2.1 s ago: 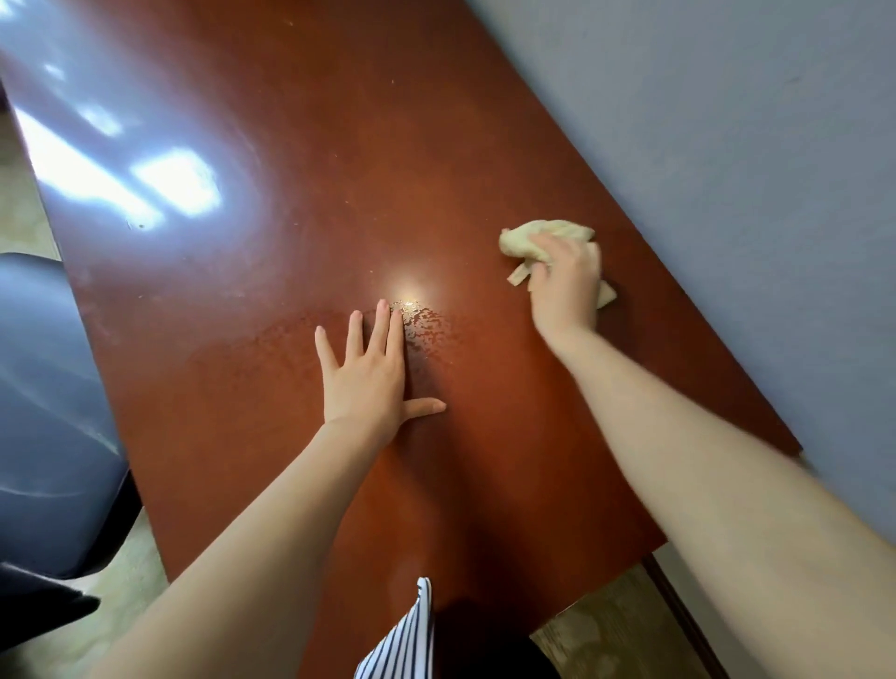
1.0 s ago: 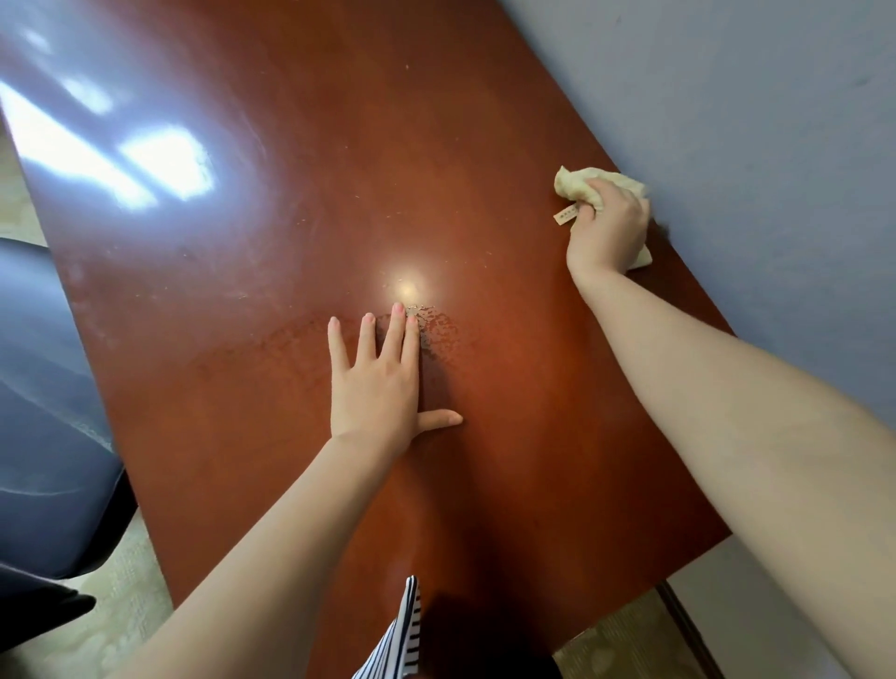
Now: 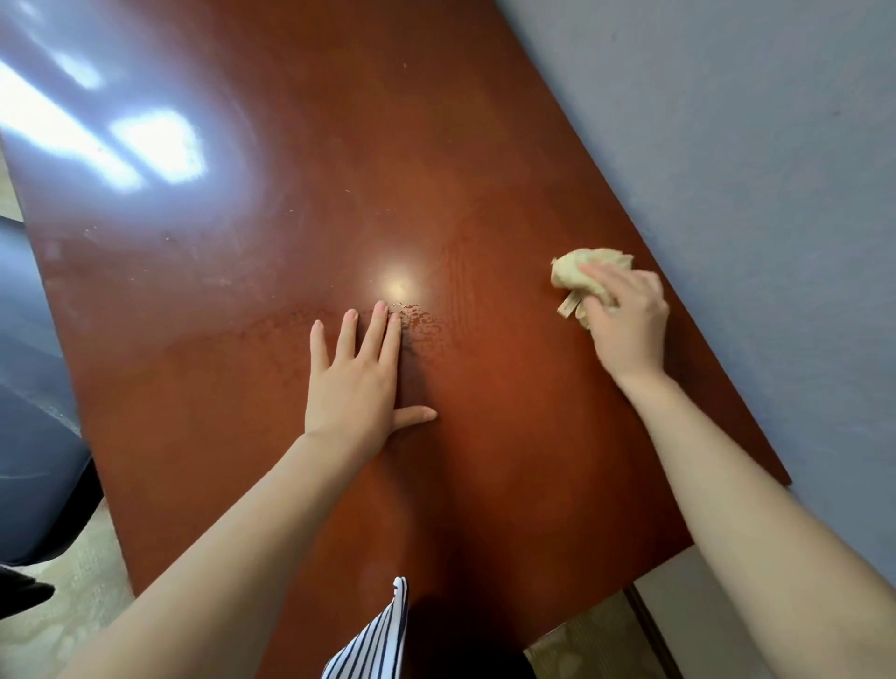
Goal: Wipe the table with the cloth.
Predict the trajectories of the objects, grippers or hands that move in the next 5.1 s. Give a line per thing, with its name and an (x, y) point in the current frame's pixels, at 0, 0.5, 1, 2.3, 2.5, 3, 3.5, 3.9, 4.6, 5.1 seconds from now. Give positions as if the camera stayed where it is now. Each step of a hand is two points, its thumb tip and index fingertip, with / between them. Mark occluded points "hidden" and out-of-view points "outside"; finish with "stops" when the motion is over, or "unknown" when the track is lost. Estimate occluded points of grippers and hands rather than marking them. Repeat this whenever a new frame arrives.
pale yellow cloth: (591, 277) (469, 212) (339, 400) (201, 382) (227, 451) (196, 372) (140, 278) (109, 450) (309, 355) (163, 293)
left hand: (440, 401)/(394, 299) (294, 441)/(221, 363) (262, 446)/(158, 375) (211, 438)/(153, 386) (195, 465)/(140, 416) (151, 490)/(81, 401) (54, 445)/(5, 353) (78, 493)/(38, 382) (110, 491)/(84, 376) (41, 356)/(28, 242)
right hand: (595, 300)/(587, 268) (464, 231)/(449, 202) (361, 428)/(319, 402) (207, 400)/(214, 384) (225, 469)/(243, 458) (217, 391)/(198, 363) (135, 293)/(137, 277) (128, 493)/(106, 467) (306, 370)/(308, 346) (153, 324)/(153, 297)

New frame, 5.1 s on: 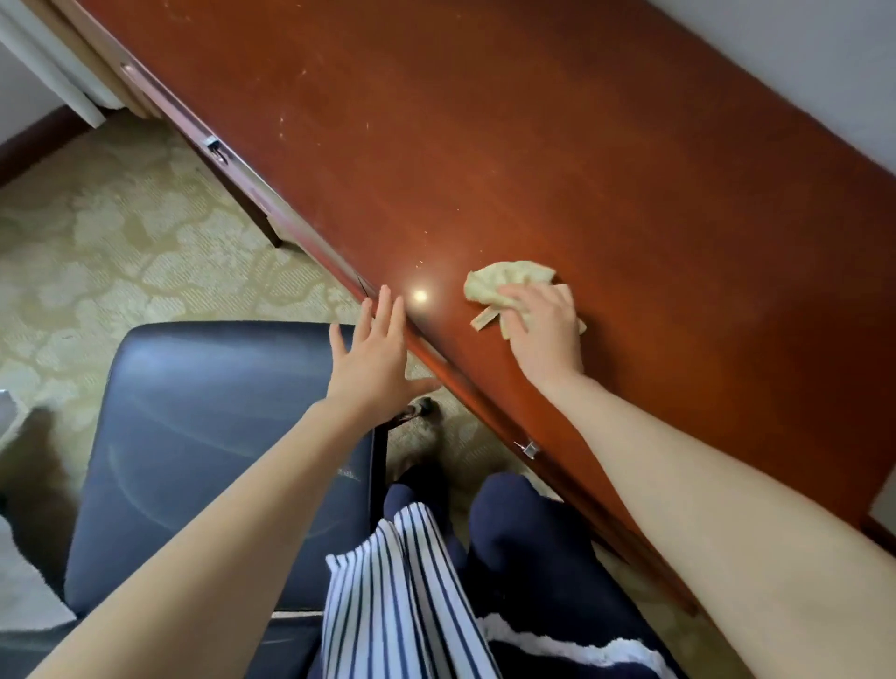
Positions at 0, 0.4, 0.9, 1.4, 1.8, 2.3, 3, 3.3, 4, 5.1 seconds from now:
pale yellow cloth: (511, 288) (442, 331) (401, 233) (474, 326) (453, 233) (461, 216) (525, 265) (591, 173) (518, 157) (656, 146)
left hand: (441, 372)/(391, 284) (400, 351)/(361, 251) (372, 311)/(358, 247) (410, 299)/(373, 238) (399, 306)/(372, 237) (427, 305)/(374, 239) (484, 299)/(462, 181) (489, 298)/(463, 182) (488, 298)/(464, 182) (476, 284)/(464, 181)
right hand: (511, 316)/(498, 296) (463, 344)/(441, 337) (417, 248)/(392, 238) (503, 343)/(469, 332) (477, 235)/(453, 223) (473, 232)/(453, 214) (550, 283)/(530, 260) (604, 192)/(593, 169) (524, 179)/(504, 156) (663, 157)/(653, 136)

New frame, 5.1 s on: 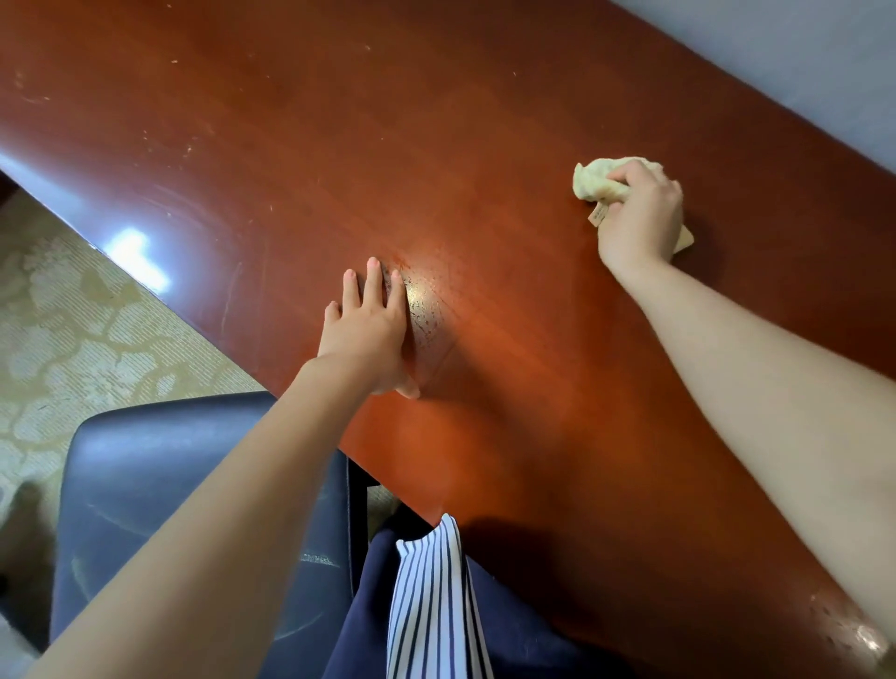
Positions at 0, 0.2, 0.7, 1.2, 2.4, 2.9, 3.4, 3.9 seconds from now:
pale yellow cloth: (619, 189) (573, 218) (586, 352) (728, 166) (734, 195) (783, 169) (646, 193) (696, 59)
left hand: (420, 387)/(391, 264) (437, 319)/(408, 254) (527, 322)/(494, 203) (539, 303)/(482, 178) (538, 300)/(482, 175) (540, 300)/(482, 174) (545, 282)/(485, 173) (540, 232)/(469, 123)
right hand: (628, 202)/(614, 176) (590, 240)/(563, 215) (617, 372)/(588, 348) (728, 179)/(733, 149) (744, 223)/(727, 192) (761, 187)/(761, 167) (629, 223)/(633, 193) (674, 64)/(682, 48)

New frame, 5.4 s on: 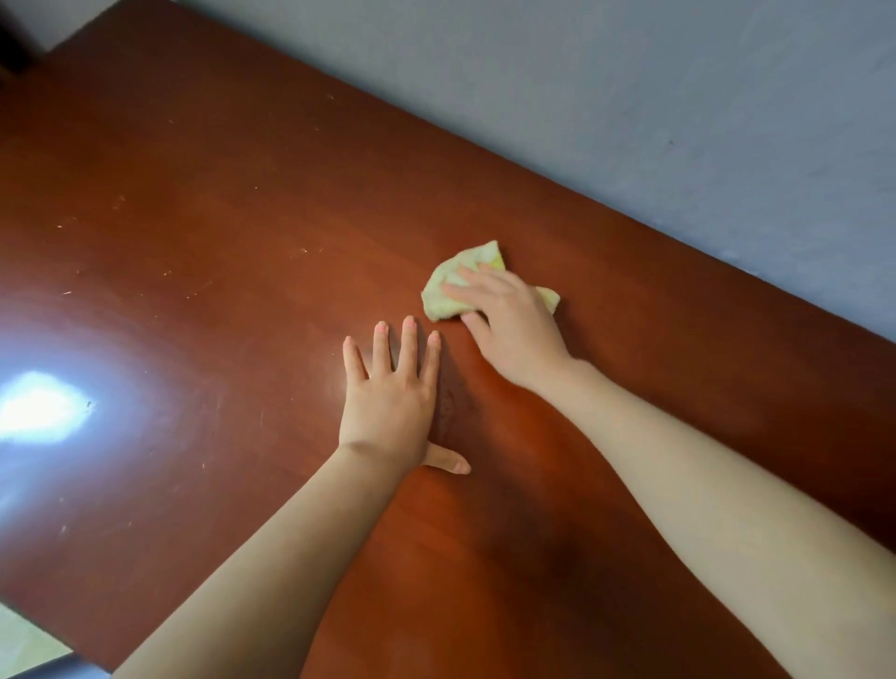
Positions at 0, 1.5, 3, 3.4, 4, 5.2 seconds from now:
pale yellow cloth: (470, 281) (508, 344) (569, 466) (718, 290) (637, 327) (441, 290)
left hand: (471, 461)/(432, 323) (468, 466)/(429, 321) (468, 469)/(430, 323) (469, 466)/(428, 323) (474, 460)/(436, 321) (385, 544)/(338, 388)
right hand: (466, 307)/(442, 281) (516, 380)/(488, 351) (586, 497)/(557, 474) (716, 315)/(706, 282) (631, 353)/(614, 318) (441, 315)/(419, 284)

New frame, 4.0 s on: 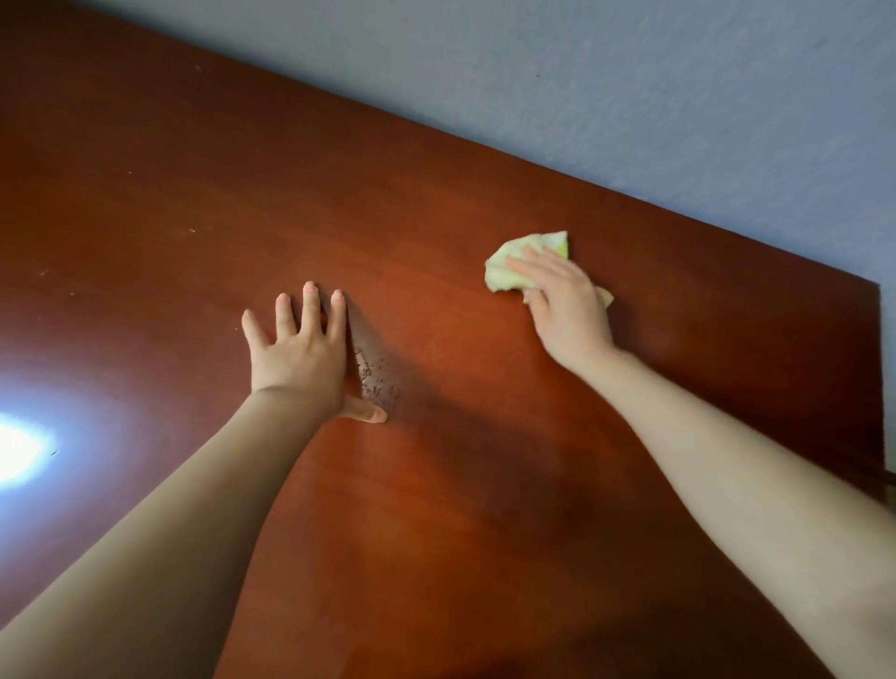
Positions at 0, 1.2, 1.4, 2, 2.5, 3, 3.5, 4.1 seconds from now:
pale yellow cloth: (532, 263) (337, 254) (339, 348) (331, 462) (274, 380) (323, 648) (104, 629) (289, 644)
left hand: (391, 412)/(335, 285) (314, 504)/(241, 363) (315, 499)/(245, 366) (256, 637)/(110, 567) outside/(81, 627) outside/(89, 674) outside outside/(36, 655)
right hand: (530, 289)/(511, 258) (341, 278)/(314, 251) (350, 379)/(316, 355) (367, 485)/(312, 463) (280, 408)/(250, 379) (373, 651)/outside (148, 618)/(77, 642) (343, 646)/(268, 674)

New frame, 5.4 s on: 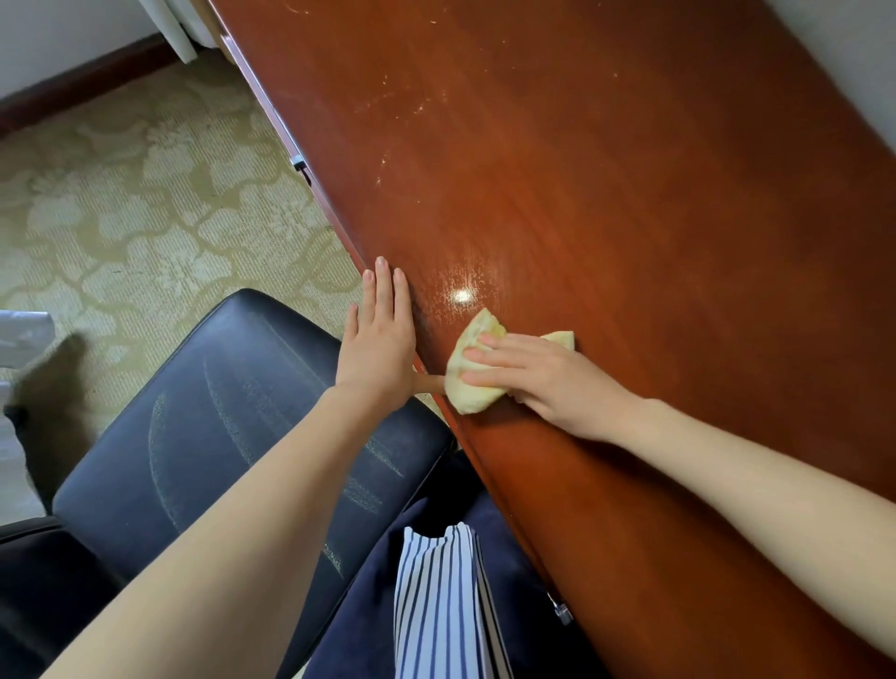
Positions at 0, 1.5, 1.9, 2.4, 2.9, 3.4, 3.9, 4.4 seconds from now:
pale yellow cloth: (484, 363) (553, 336) (665, 166) (579, 233) (506, 363) (397, 182) (401, 194) (446, 313)
left hand: (454, 383)/(393, 265) (495, 339)/(442, 217) (500, 345)/(446, 224) (496, 345)/(448, 223) (447, 315)/(388, 202) (441, 317)/(338, 214) (437, 315)/(338, 218) (437, 360)/(349, 249)
right hand: (514, 381)/(468, 370) (592, 355)/(551, 334) (665, 179)/(651, 149) (559, 259)/(558, 227) (519, 389)/(493, 364) (402, 204)/(383, 183) (404, 226)/(382, 199) (473, 326)/(437, 322)

